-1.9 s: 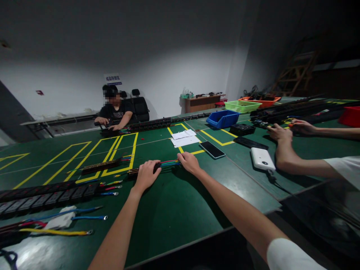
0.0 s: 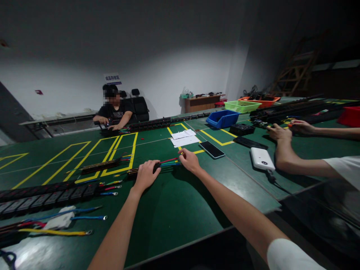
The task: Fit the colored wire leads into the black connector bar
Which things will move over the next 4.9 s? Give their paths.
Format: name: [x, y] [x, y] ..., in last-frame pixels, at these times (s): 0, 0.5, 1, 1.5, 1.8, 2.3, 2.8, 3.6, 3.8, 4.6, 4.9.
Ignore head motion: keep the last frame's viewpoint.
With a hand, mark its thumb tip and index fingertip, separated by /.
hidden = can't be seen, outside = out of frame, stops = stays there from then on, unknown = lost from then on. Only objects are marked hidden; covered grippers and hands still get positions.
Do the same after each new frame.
right hand: [181, 156]/[178, 154] [177, 155]/[177, 158] [181, 151]/[181, 157] [181, 151]/[183, 158] [174, 155]/[180, 165] [167, 158]/[171, 161] [165, 161]/[167, 160] [168, 160]/[167, 155] [168, 159]/[167, 154] [171, 156]/[172, 156] [171, 155]/[172, 155]

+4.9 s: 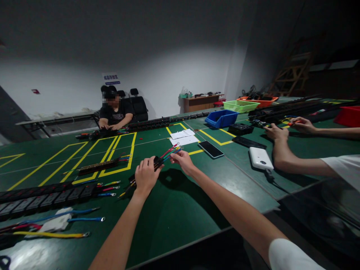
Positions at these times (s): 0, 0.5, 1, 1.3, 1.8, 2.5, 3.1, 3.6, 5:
right hand: [170, 155]/[171, 156] [171, 154]/[172, 156] [172, 154]/[173, 156] [171, 155]/[172, 157] [173, 154]/[174, 156] [172, 155]/[173, 158] [171, 156]/[173, 157] [172, 155]/[173, 156] [179, 146]/[180, 153]

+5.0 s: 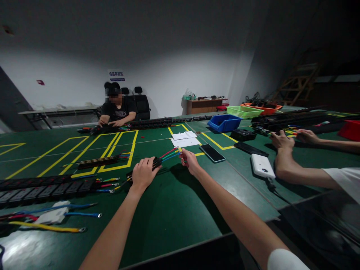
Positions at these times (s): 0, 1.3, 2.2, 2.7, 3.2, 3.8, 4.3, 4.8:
left hand: [160, 166]/[155, 158] [159, 169]/[157, 164] [159, 169]/[157, 163] [159, 169]/[157, 163] [151, 172]/[149, 166] [151, 172]/[149, 167] [150, 172]/[150, 167] [154, 172]/[151, 165]
right hand: [181, 147]/[181, 154] [183, 153]/[180, 160] stops

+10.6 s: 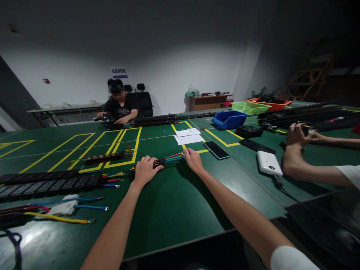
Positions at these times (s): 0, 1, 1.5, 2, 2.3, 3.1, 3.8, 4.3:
left hand: [163, 166]/[157, 162] [142, 172]/[141, 165] [156, 172]/[155, 166] [156, 172]/[154, 166] [155, 172]/[155, 165] [154, 172]/[154, 166] [148, 168]/[147, 164] [148, 171]/[146, 171]
right hand: [185, 149]/[183, 155] [189, 148]/[187, 149] [166, 165]/[164, 156] stops

